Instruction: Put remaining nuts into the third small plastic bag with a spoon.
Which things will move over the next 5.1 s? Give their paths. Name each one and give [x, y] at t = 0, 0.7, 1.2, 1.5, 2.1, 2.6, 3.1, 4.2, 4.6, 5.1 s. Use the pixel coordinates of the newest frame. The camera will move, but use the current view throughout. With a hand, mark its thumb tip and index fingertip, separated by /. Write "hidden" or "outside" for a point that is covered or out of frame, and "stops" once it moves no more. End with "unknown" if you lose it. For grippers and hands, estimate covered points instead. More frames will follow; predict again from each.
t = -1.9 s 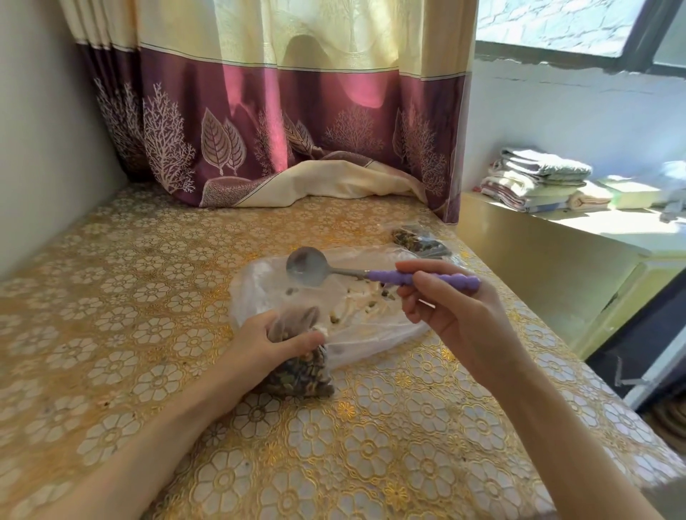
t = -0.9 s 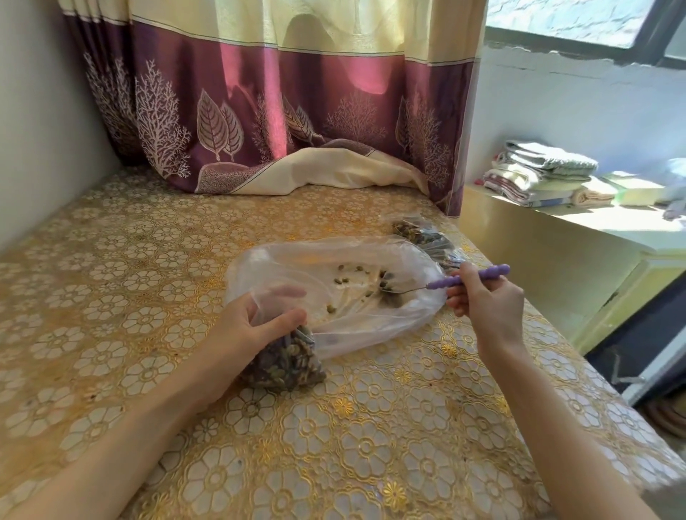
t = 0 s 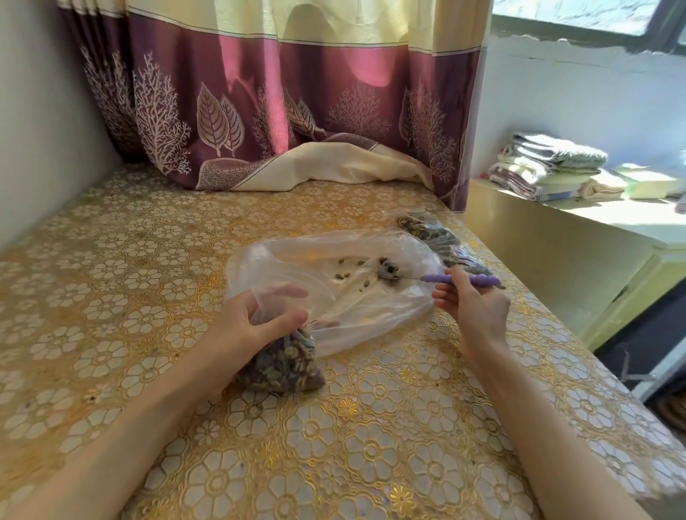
spoon with purple handle: [434, 279] [394, 251] [395, 246] [415, 282] [419, 273] [423, 271] [409, 263] [386, 242] [351, 254] [395, 277]
left hand: [308, 318]/[316, 297] [308, 314]/[312, 287] [309, 319]/[312, 288] [310, 315]/[309, 288] [308, 316]/[309, 292] [308, 317]/[309, 291] [313, 312]/[309, 289] [307, 306]/[302, 276] [300, 307]/[300, 279] [314, 306]/[307, 317]
right hand: [453, 266]/[435, 277] [429, 237]/[409, 247] [432, 229]/[409, 243] [437, 262]/[412, 286] [439, 258]/[415, 276] [440, 259]/[419, 268] [424, 249]/[406, 260] [413, 234]/[397, 236] [389, 257]/[367, 247] [419, 269]/[405, 270]

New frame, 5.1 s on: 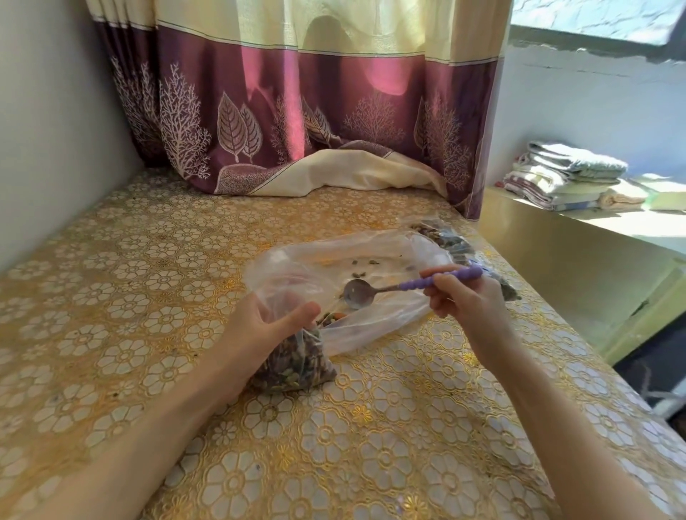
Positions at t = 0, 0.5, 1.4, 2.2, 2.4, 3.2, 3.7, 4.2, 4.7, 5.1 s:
spoon with purple handle: [411, 285] [383, 310] [385, 239] [387, 284] [374, 290] [367, 298] [368, 241] [344, 232] [425, 265] [407, 276]
small clear bag of nuts: [294, 350] [295, 349] [286, 343] [253, 334] [252, 336] [261, 336] [258, 335] stops
left hand: [333, 312]/[323, 322] [328, 313]/[317, 301] [316, 298]/[305, 307] [273, 278]/[272, 301] [271, 277]/[269, 307] [285, 282]/[288, 289] [287, 282]/[291, 273] [281, 284]/[284, 289] [278, 284]/[285, 263] [280, 281]/[283, 274]
right hand: [435, 278]/[421, 278] [398, 294]/[392, 305] [414, 227]/[400, 232] [406, 274]/[395, 274] [396, 278]/[382, 280] [389, 286]/[377, 296] [397, 227]/[375, 239] [379, 228]/[360, 225] [445, 257]/[429, 258] [420, 265]/[404, 277]

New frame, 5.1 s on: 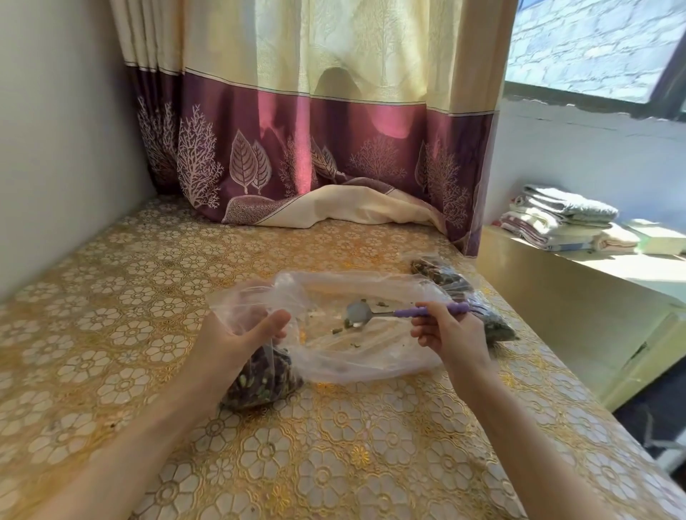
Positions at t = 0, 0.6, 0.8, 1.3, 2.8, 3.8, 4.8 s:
spoon with purple handle: [407, 313] [362, 338] [364, 338] [382, 277] [382, 296] [345, 248] [340, 285]
left hand: [288, 318]/[288, 308] [285, 317]/[291, 312] [282, 314]/[286, 312] [287, 324]/[288, 309] [283, 313]/[281, 290] [193, 272]/[228, 278] [221, 190]/[253, 200]
right hand: [421, 303]/[405, 315] [380, 325]/[368, 335] [389, 322]/[376, 334] [416, 263]/[398, 275] [398, 288]/[377, 297] [375, 238]/[356, 246] [373, 279]/[351, 278]

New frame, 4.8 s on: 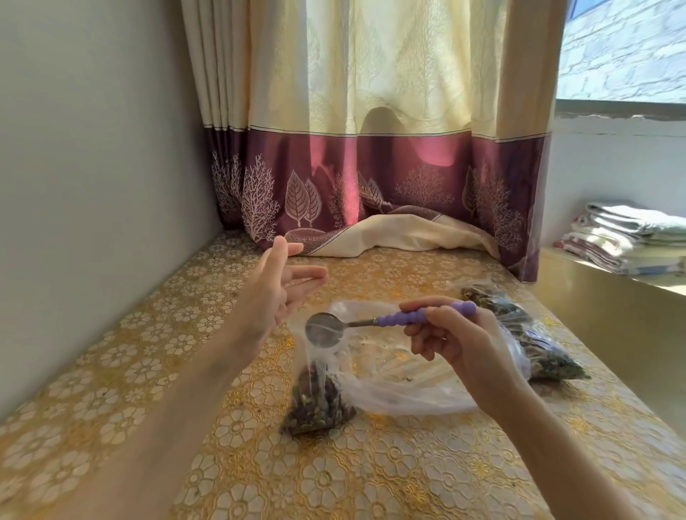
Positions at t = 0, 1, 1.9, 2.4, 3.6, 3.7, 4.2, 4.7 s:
spoon with purple handle: [390, 321] [443, 336] [469, 339] [465, 341] [435, 348] [436, 346] [531, 342] [553, 396]
small clear bag of nuts: [317, 388] [325, 385] [270, 346] [283, 367] stops
large translucent plastic bag: [416, 356] [416, 356] [416, 356] [416, 356] [424, 338] [424, 338] [427, 348] [408, 343]
left hand: [285, 238]/[310, 242] [345, 426]/[337, 350] [286, 361]/[287, 328] [294, 363]/[301, 300] [372, 268]/[382, 257] [370, 269]/[379, 260] [385, 288]/[381, 268] [451, 374]/[445, 357]
right hand: [423, 314]/[401, 314] [471, 317]/[454, 327] [506, 320]/[483, 332] [494, 322]/[474, 340] [444, 339]/[432, 348] [441, 341]/[436, 343] [575, 322]/[550, 333] [504, 329]/[524, 360]

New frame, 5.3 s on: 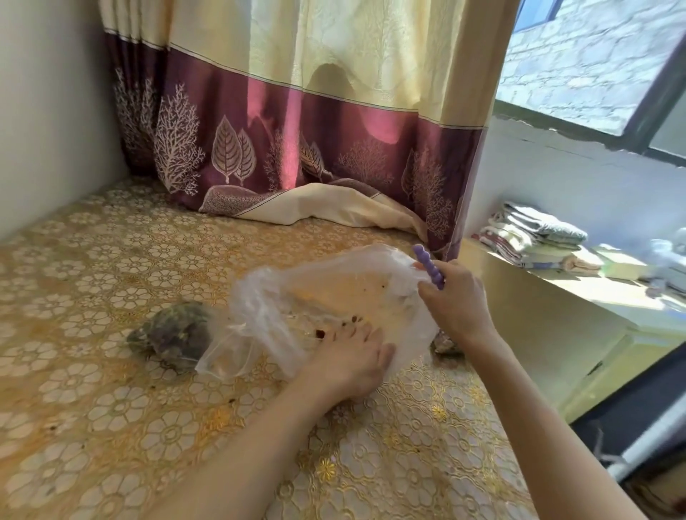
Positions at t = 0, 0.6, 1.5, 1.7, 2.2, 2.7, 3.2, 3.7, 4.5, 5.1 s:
spoon with purple handle: [437, 282] [477, 306] [401, 335] [398, 326] [422, 320] [410, 328] [408, 330] [408, 326] [379, 343] [370, 340]
large translucent plastic bag: [334, 309] [344, 319] [340, 321] [340, 323] [342, 323] [359, 318] [365, 305] [362, 305] [350, 306] [343, 307]
left hand: [392, 342]/[381, 325] [362, 302]/[370, 291] [328, 366]/[327, 363] [326, 367]/[326, 369] [297, 283]/[280, 244] [299, 268]/[305, 243] [314, 257]/[330, 230] [322, 260]/[338, 238] [315, 247]/[333, 222] [303, 252]/[313, 214]
right hand: [430, 282]/[430, 289] [451, 255]/[453, 285] [409, 301]/[400, 337] [406, 296]/[395, 328] [436, 288]/[415, 320] [423, 301]/[406, 328] [416, 310]/[404, 329] [416, 312]/[406, 327] [387, 322]/[379, 341] [381, 318]/[368, 343]

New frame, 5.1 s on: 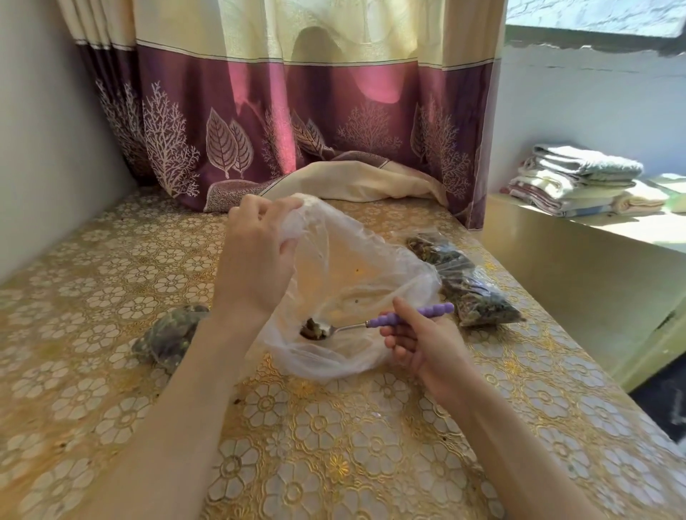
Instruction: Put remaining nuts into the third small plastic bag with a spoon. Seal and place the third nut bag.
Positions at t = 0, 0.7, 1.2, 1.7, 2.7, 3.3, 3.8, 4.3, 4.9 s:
spoon with purple handle: [379, 322] [424, 306] [439, 298] [421, 290] [231, 298] [386, 274] [371, 322] [374, 337] hidden
small clear bag of nuts: [177, 338] [177, 338] [177, 338] [177, 338] [176, 354] [173, 337] [203, 349] [304, 356] [286, 376]
large translucent plastic bag: [343, 289] [354, 296] [363, 283] [349, 284] [331, 289] stops
left hand: [293, 236]/[297, 193] [277, 260]/[308, 207] [293, 251]/[335, 195] [287, 233]/[275, 183] [216, 374]/[194, 295] [217, 341]/[198, 312] [255, 331]/[220, 325] [353, 371]/[304, 275] [269, 306]/[271, 296]
right hand: [390, 296]/[376, 325] [439, 277]/[417, 307] [445, 279]/[428, 296] [437, 266]/[413, 289] [239, 271]/[241, 294] [429, 245]/[387, 273] [393, 311]/[394, 321] [313, 306]/[321, 306] [335, 306]/[332, 305]

